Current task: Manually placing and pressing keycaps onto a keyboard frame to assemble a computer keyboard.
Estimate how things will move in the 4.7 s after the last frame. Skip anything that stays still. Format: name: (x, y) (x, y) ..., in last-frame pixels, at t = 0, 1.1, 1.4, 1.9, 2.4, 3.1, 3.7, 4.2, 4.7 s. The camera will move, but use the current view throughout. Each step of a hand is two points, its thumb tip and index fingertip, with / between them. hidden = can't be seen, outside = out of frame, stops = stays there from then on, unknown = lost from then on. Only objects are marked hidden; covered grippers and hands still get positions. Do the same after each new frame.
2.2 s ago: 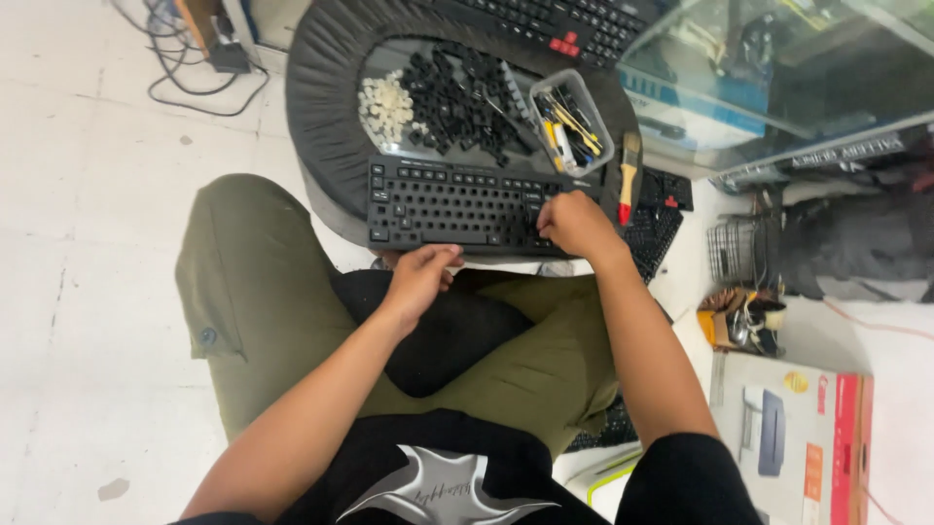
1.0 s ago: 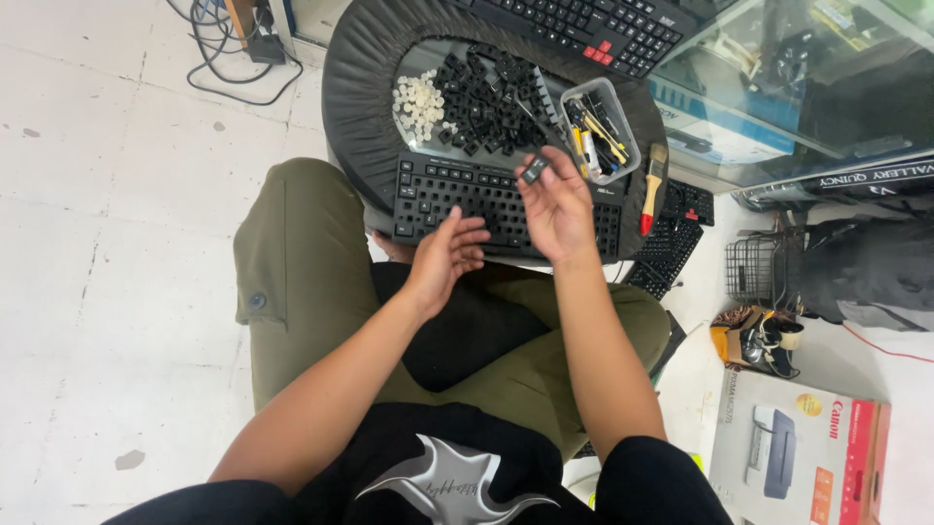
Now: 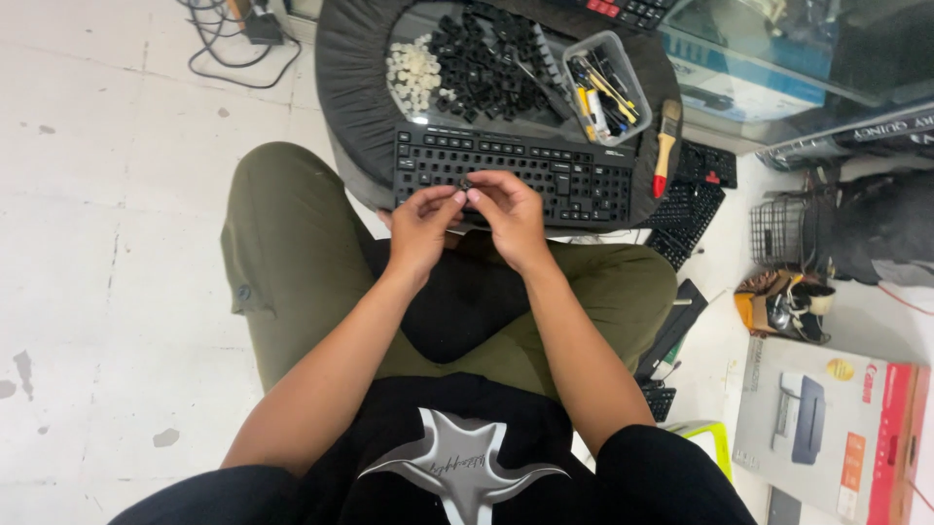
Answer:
small black keycap: (466, 184) (500, 190) (594, 188) (592, 209) stops
left hand: (461, 198)/(451, 191) (462, 211)/(453, 194) stops
right hand: (471, 194)/(474, 176) (497, 196)/(506, 179) (589, 196)/(597, 181) (593, 219)/(592, 204) (590, 217)/(590, 202) (591, 210)/(588, 207) (589, 216)/(586, 208) (595, 215)/(592, 197) (590, 216)/(586, 204)

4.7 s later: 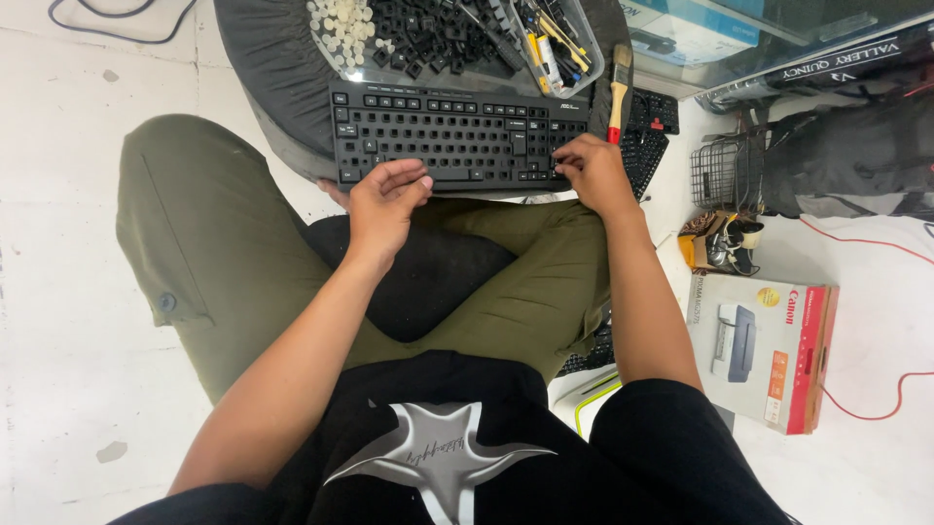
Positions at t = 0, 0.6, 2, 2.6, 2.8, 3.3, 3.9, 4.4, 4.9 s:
small black keycap: hidden hidden (440, 186) (441, 189) (442, 188) (518, 140) (546, 122) stops
left hand: (430, 182)/(418, 165) (432, 186)/(420, 167) (435, 200)/(427, 174) (437, 201)/(427, 174) (437, 199)/(428, 173) (441, 194)/(436, 175) (442, 193)/(439, 181) stops
right hand: (559, 171)/(555, 157) (561, 166)/(556, 161) (449, 194)/(446, 178) (451, 198)/(445, 184) (451, 199)/(446, 184) (517, 151)/(520, 128) (546, 133)/(544, 114) stops

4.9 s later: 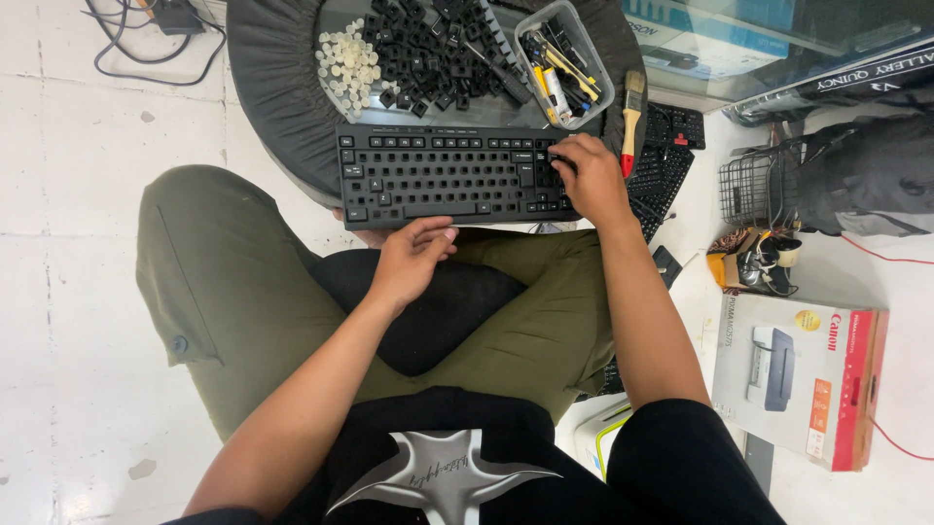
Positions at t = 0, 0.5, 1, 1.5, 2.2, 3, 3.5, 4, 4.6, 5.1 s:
small black keycap: hidden hidden hidden hidden hidden (497, 70) (483, 135) (460, 203) (448, 196) (441, 200)
left hand: (450, 235)/(450, 222) (449, 235)/(449, 221) (449, 236)/(448, 222) (448, 235)/(447, 222) (448, 240)/(449, 229) (450, 242)/(452, 238) (439, 227)/(441, 217) (443, 222)/(442, 201) (438, 219)/(437, 201) (434, 218)/(431, 200)
right hand: (555, 163)/(549, 154) (556, 163)/(550, 152) (552, 159)/(547, 152) (553, 162)/(548, 159) (466, 95)/(465, 81) (493, 78)/(498, 57) (482, 143)/(491, 120) (461, 214)/(470, 196) (450, 202)/(454, 184) (443, 212)/(443, 191)

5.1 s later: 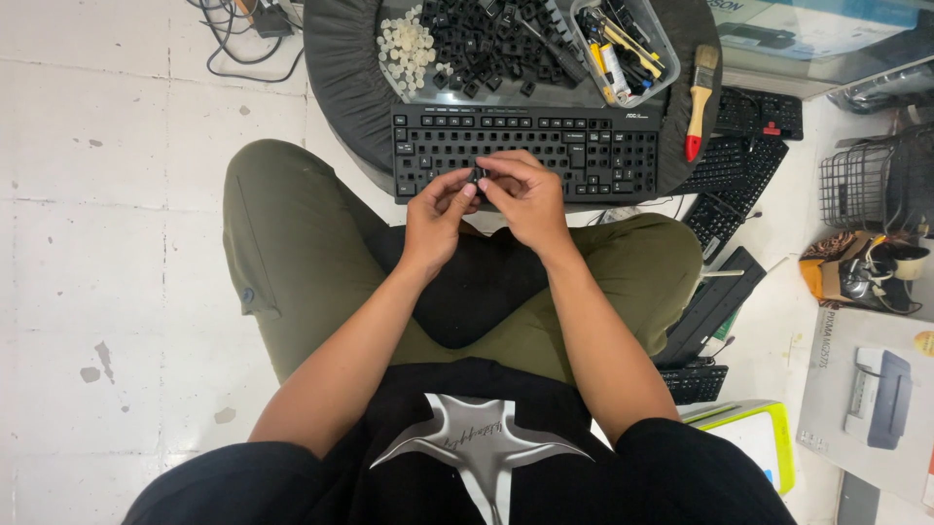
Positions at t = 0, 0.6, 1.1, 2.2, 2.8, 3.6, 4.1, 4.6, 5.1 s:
small black keycap: (479, 172) (486, 175) (483, 173) (480, 174) (586, 128) (662, 137) (632, 146) hidden hidden
right hand: (481, 184)/(481, 162) (484, 186)/(488, 163) (484, 185)/(486, 164) (479, 186)/(482, 163) (582, 135)/(596, 116) (658, 146)/(667, 128) (631, 155)/(634, 136) (719, 140)/(735, 132) (704, 138)/(724, 127)

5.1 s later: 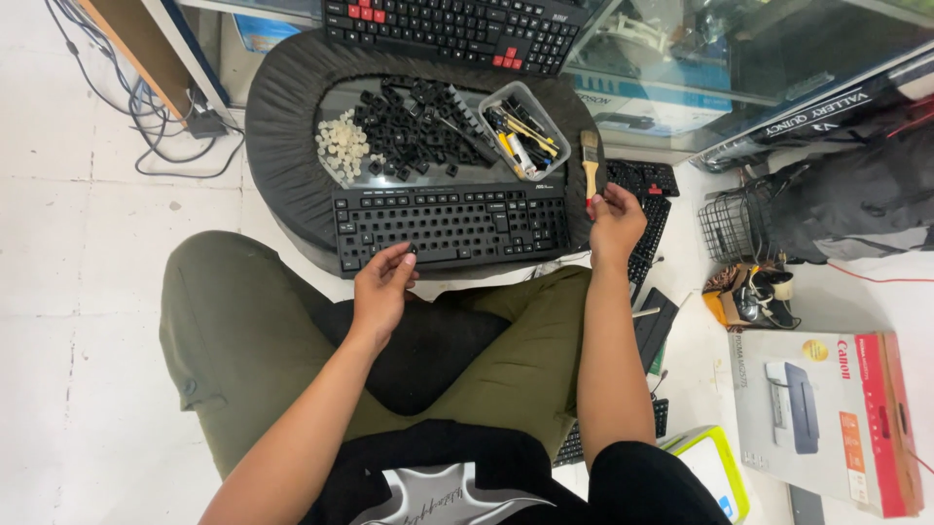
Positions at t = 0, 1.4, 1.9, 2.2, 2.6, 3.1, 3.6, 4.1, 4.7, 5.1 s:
small black keycap: hidden hidden hidden hidden hidden (566, 193) (541, 198) (535, 202) (516, 214) (515, 211)
right hand: (596, 197)/(609, 187) (587, 194)/(597, 184) (580, 195)/(590, 187) (577, 196)/(585, 188) (575, 197)/(584, 188) (564, 201)/(574, 188) (540, 208)/(546, 190) (533, 211)/(539, 195) (518, 222)/(515, 210) (518, 220)/(515, 208)

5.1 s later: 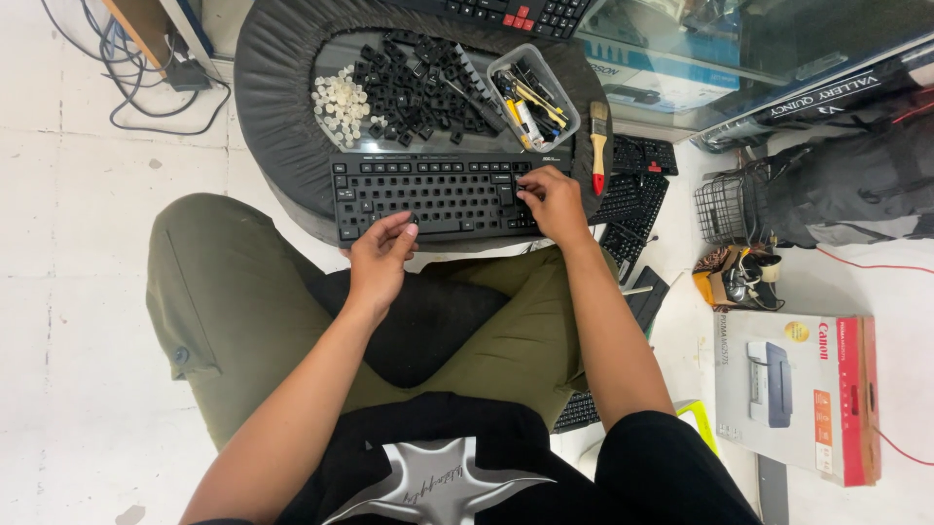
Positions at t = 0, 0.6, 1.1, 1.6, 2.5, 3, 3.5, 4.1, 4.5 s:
left hand: (413, 229)/(407, 216) (415, 230)/(410, 217) (413, 230)/(406, 218) (410, 231)/(404, 219) (415, 233)/(410, 222) (416, 233)/(411, 222) (425, 241)/(420, 226) (523, 202)/(532, 185) (506, 169)/(486, 163)
right hand: (522, 196)/(520, 183) (521, 193)/(516, 189) (523, 194)/(519, 190) (543, 184)/(541, 178) (568, 169)/(562, 160) (566, 170)/(562, 162) (555, 177)/(554, 169) (527, 194)/(520, 186) (521, 201)/(514, 189)

